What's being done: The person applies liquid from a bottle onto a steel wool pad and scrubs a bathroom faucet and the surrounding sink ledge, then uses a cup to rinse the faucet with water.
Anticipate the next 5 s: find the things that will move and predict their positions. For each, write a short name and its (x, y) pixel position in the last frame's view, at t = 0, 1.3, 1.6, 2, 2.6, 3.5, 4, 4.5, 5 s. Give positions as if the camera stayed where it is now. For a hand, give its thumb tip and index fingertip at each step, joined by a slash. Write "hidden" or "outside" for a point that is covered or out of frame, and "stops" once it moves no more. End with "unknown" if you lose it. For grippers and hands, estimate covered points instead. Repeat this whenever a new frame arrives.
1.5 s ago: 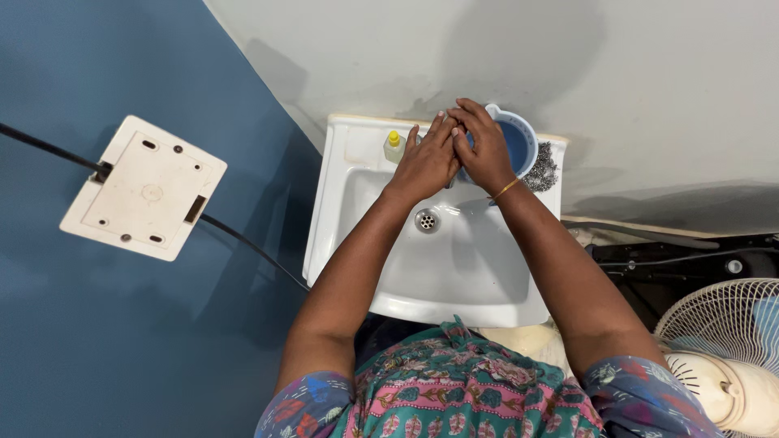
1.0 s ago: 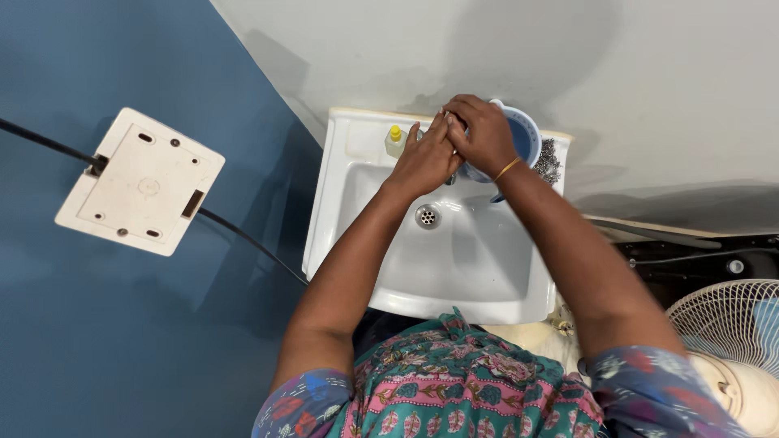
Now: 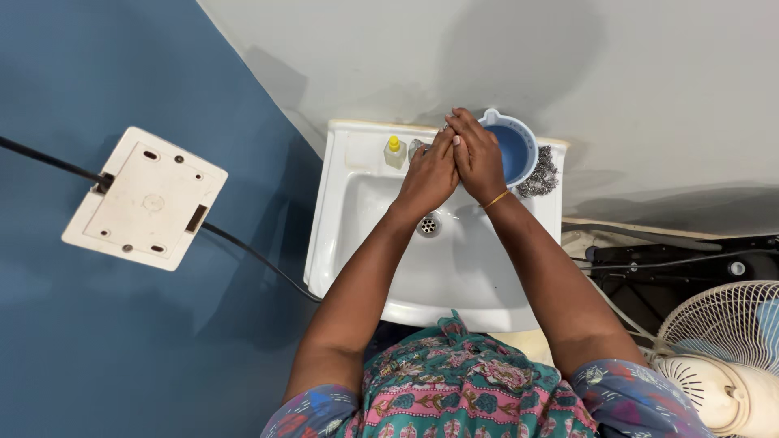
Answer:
left hand: (461, 155)/(458, 138) (459, 166)/(459, 126) (465, 166)/(462, 127) (466, 168)/(463, 128) (445, 139)/(446, 126) (431, 126)/(414, 133) (377, 105)/(368, 128) (359, 98)/(373, 89) (356, 104)/(364, 96)
right hand: (458, 137)/(448, 118) (459, 150)/(463, 123) (517, 125)/(511, 118) (521, 143)/(514, 141) (462, 83)/(466, 95) (503, 114)/(515, 118) (510, 121)/(519, 138) (348, 45)/(363, 59) (498, 124)/(505, 120)

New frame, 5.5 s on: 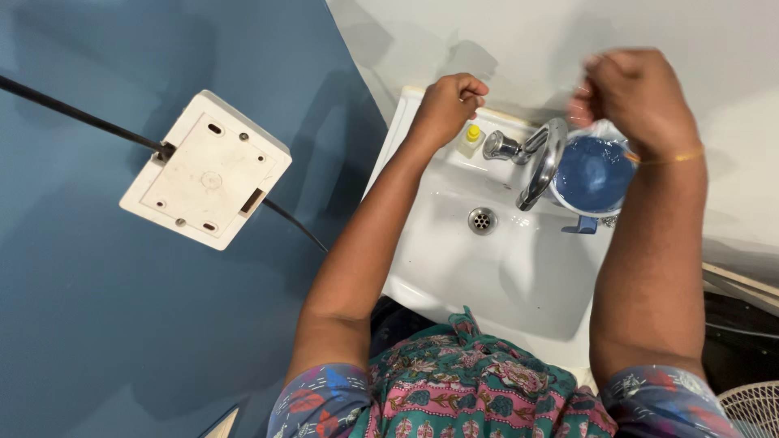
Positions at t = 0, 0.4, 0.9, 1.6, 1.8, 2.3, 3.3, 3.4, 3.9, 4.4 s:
left hand: (477, 99)/(483, 92) (487, 81)/(491, 84) (513, 111)/(504, 113) (471, 119)/(446, 135) (472, 121)/(448, 136) (493, 133)/(489, 133) (559, 118)/(553, 116) (581, 125)/(569, 121) (563, 126)/(546, 120) (523, 131)/(516, 131)
right hand: (595, 64)/(588, 92) (597, 67)/(603, 71) (591, 144)/(603, 151) (616, 126)/(621, 136) (597, 161)/(602, 170) (499, 97)/(496, 121) (615, 86)/(596, 110) (626, 86)/(605, 99) (579, 163)/(591, 170) (517, 111)/(512, 115)

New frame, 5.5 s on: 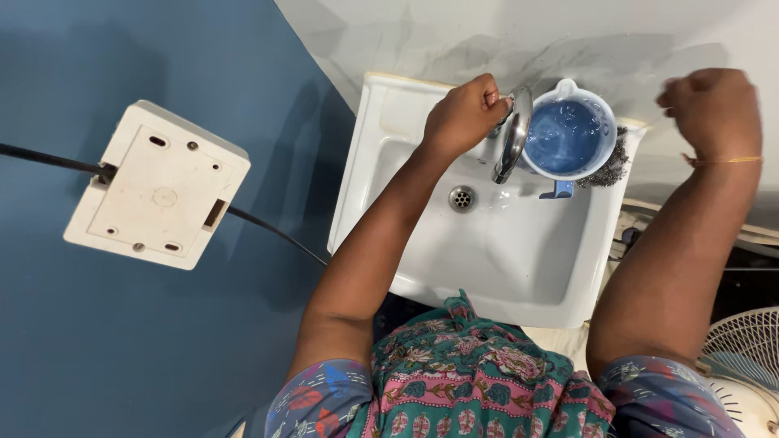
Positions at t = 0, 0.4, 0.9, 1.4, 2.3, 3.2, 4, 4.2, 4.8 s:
left hand: (509, 103)/(487, 109) (482, 106)/(462, 113) (434, 119)/(442, 114) (427, 137)/(406, 147) (428, 90)/(432, 105) (469, 119)/(456, 139) (403, 122)/(402, 147) (418, 119)/(420, 138) (478, 137)/(479, 150)
right hand: (678, 88)/(671, 100) (553, 116)/(551, 134) (450, 76)/(436, 93) (592, 82)/(584, 93) (406, 64)/(409, 82) (598, 53)/(583, 78) (585, 70)/(593, 84) (597, 17)/(611, 39) (697, 101)/(681, 117)

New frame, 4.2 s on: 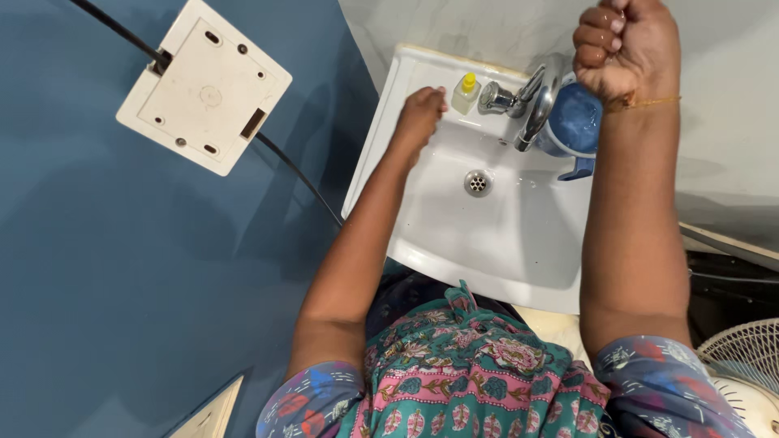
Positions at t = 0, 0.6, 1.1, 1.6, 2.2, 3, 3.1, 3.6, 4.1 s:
left hand: (442, 91)/(442, 110) (500, 108)/(499, 122) (498, 125)/(486, 144) (485, 147)/(476, 165) (459, 146)/(456, 163) (468, 213)/(463, 230) (478, 221)/(481, 234) (482, 192)/(475, 204) (455, 152)/(446, 172)
right hand: outside/(632, 20) (711, 85)/(696, 99) (665, 176)/(652, 189) (623, 92)/(609, 94) (631, 63)/(636, 83) (478, 209)/(474, 216) (491, 221)/(487, 230) (606, 154)/(605, 168) (608, 76)/(603, 89)

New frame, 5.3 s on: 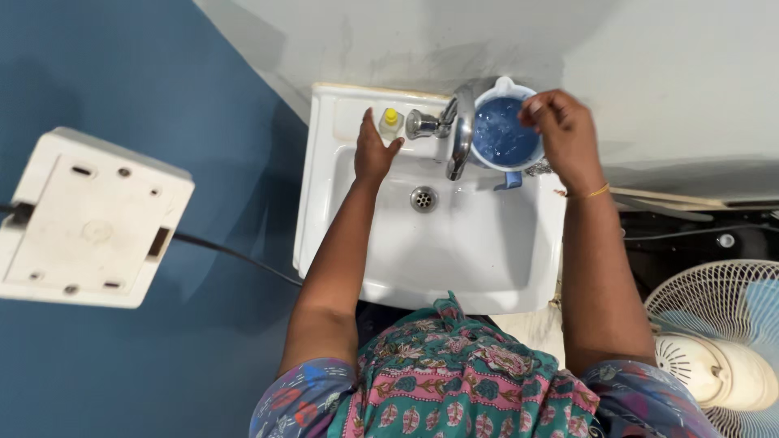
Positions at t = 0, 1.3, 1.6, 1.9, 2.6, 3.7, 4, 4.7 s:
small clear spray bottle with yellow cap: (391, 123) (452, 207) (475, 208) (520, 174) (505, 150) (497, 158) (496, 142) (504, 114)
left hand: (402, 141)/(369, 108) (454, 244)/(448, 188) (468, 246)/(462, 199) (450, 227)/(446, 213) (419, 206)/(420, 203) (408, 203)/(408, 201) (405, 205)/(404, 203) (400, 207)/(399, 205)
right hand: (535, 101)/(526, 111) (428, 232)/(464, 160) (456, 218)/(482, 170) (487, 185)/(523, 143) (493, 164)/(494, 116) (494, 169)/(484, 124) (494, 155)/(487, 110) (504, 126)/(494, 77)

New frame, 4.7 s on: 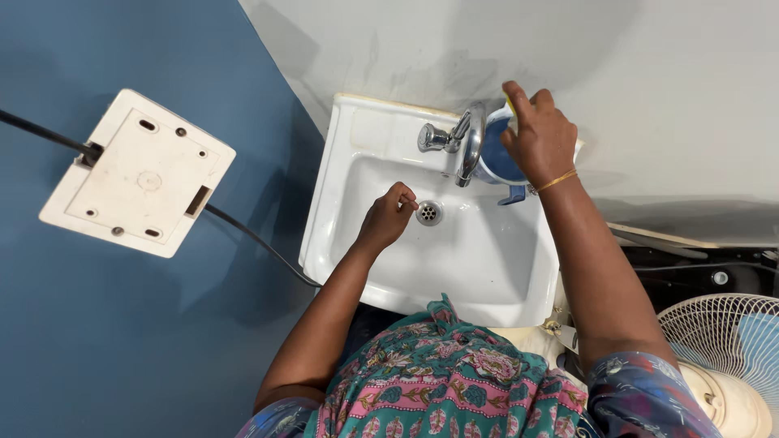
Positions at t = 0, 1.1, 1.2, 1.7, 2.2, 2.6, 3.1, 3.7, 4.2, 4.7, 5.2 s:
small clear spray bottle with yellow cap: (514, 118) (515, 117) (513, 95) (477, 47) (408, 38) (404, 20) (536, 49) (569, 134) (587, 181) hidden hidden
left hand: (411, 203)/(410, 201) (403, 202)/(403, 200) (399, 203)/(400, 200) (383, 206)/(386, 205) (372, 209)/(375, 207) (368, 211)/(371, 208) (378, 210)/(381, 209) (408, 216)/(409, 215) (423, 226)/(425, 224) (425, 231)/(426, 232) (426, 234)/(426, 233)
right hand: (512, 131)/(506, 86) (506, 145)/(492, 99) (509, 122)/(488, 77) (489, 76)/(456, 33) (426, 55)/(389, 29) (421, 39)/(380, 6) (539, 79)/(512, 34) (605, 167)/(608, 126) (581, 205)/(590, 166) (578, 224)/(584, 191) (575, 248)/(577, 215)

